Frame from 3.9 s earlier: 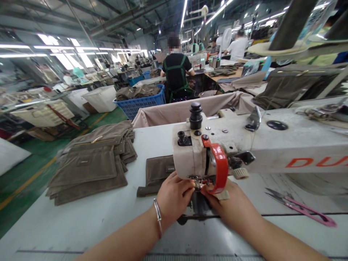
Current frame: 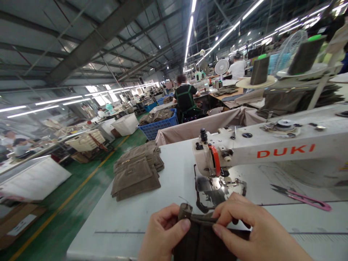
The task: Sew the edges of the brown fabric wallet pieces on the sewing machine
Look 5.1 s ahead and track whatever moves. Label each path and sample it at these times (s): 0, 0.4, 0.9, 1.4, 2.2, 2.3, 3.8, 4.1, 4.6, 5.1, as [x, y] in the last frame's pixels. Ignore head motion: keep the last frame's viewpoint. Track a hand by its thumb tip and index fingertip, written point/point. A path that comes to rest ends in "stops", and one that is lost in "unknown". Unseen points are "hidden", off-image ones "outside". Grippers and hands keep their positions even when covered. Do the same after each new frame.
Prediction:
brown fabric wallet piece: [204, 241] [182, 242] [192, 197] [192, 194] [193, 196] [193, 195] [192, 186] stops
pink thread snips: [302, 198] [302, 198] [302, 198] [302, 198] [302, 198] [302, 198] [302, 198] [302, 198] [302, 198] [268, 193]
left hand: [190, 222]/[189, 220] [198, 224]/[195, 223] [208, 179]/[209, 178] [208, 193]/[216, 185] [210, 195]/[217, 187] [211, 199]/[216, 186] [213, 198]/[220, 192] [214, 203]/[220, 201] [211, 194]/[216, 196] [212, 199]/[216, 192]
right hand: [219, 226]/[222, 233] [215, 255]/outside [220, 199]/[211, 196] [223, 203]/[212, 198] [224, 205]/[213, 201] [232, 206]/[217, 202] [226, 212]/[219, 212] [230, 208]/[221, 206] [230, 206]/[222, 206] unknown

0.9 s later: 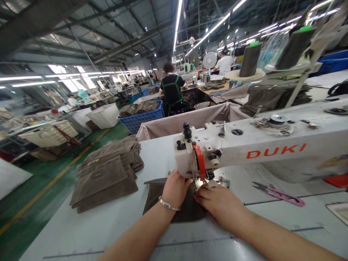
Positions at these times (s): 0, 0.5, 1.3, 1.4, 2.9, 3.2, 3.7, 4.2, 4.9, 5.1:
brown fabric wallet piece: [173, 201] [173, 197] [174, 200] [174, 200] [173, 189] [173, 188] [173, 187] [171, 186] stops
pink thread snips: [279, 195] [279, 195] [279, 195] [279, 195] [279, 195] [279, 195] [279, 195] [250, 192] [213, 188] [213, 188]
left hand: [191, 178]/[192, 177] [191, 195]/[199, 185] [192, 196]/[200, 187] [194, 201]/[199, 187] [196, 200]/[203, 193] [196, 207]/[202, 204] [193, 197]/[198, 198] [194, 201]/[199, 193] [193, 193]/[198, 192] [192, 193]/[197, 192]
right hand: [203, 200]/[194, 198] [206, 205]/[194, 199] [207, 208]/[195, 203] [215, 208]/[200, 204] [209, 215]/[201, 216] [213, 211]/[203, 210] [212, 210]/[204, 210] unknown

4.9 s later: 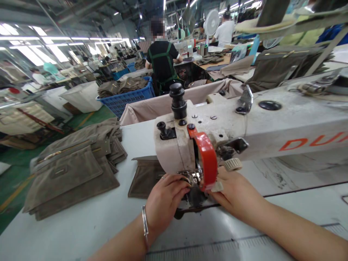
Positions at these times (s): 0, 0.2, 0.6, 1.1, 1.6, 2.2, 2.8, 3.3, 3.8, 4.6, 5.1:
brown fabric wallet piece: [159, 180] [159, 180] [159, 180] [159, 180] [160, 181] [161, 182] [161, 180] [163, 179] [162, 178] [160, 164] [160, 165]
pink thread snips: [213, 185] [213, 184] [212, 185] [212, 185] [237, 175] [260, 186] stops
left hand: [186, 188]/[193, 187] [186, 188]/[192, 187] [186, 189]/[191, 187] [186, 189]/[192, 187] [187, 195]/[188, 196] [192, 195]/[197, 190] [194, 197]/[200, 194] [191, 198]/[197, 195] [193, 195]/[197, 194] [185, 177]/[192, 178] unknown
right hand: [207, 186]/[203, 188] [210, 186]/[204, 189] [209, 186]/[205, 190] [206, 187]/[202, 191] [228, 179]/[225, 175] [202, 202]/[197, 205] [205, 209]/[199, 210] [207, 206]/[196, 200] [210, 206]/[194, 197] [203, 192]/[192, 180] [204, 192]/[193, 182]

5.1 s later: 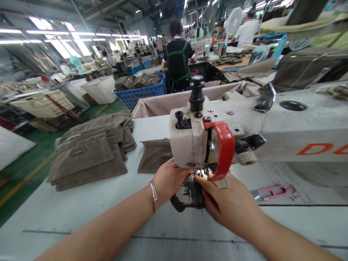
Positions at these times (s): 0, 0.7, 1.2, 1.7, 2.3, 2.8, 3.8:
brown fabric wallet piece: [166, 158] [160, 203] [170, 211] [177, 216] [177, 213] stops
right hand: [207, 190]/[197, 179] [202, 195]/[190, 181] [209, 200]/[196, 187] [208, 198]/[202, 195] [201, 210]/[201, 213] outside outside

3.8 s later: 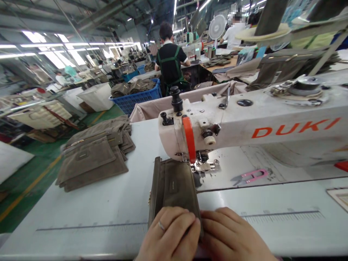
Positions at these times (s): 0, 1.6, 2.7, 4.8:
brown fabric wallet piece: [175, 199] [174, 182] [170, 150] hidden
left hand: [190, 228]/[200, 219] [192, 214]/[197, 212] [183, 166]/[188, 168] unknown

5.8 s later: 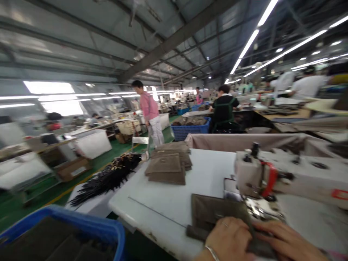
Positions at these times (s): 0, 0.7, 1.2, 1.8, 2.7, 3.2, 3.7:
brown fabric wallet piece: [223, 221] [223, 222] [221, 214] [219, 200] [221, 195] [220, 191] [219, 190]
left hand: outside/[259, 246] [247, 252]/[258, 242] [247, 247]/[260, 240] [247, 225]/[255, 219] [246, 216]/[250, 221] [246, 208]/[251, 214] [245, 209]/[247, 211]
right hand: [263, 244]/[252, 238] [274, 254]/[260, 248] [273, 250]/[252, 234] [268, 235]/[251, 221] [261, 227]/[254, 225] [260, 217]/[252, 215] [259, 215]/[252, 214]

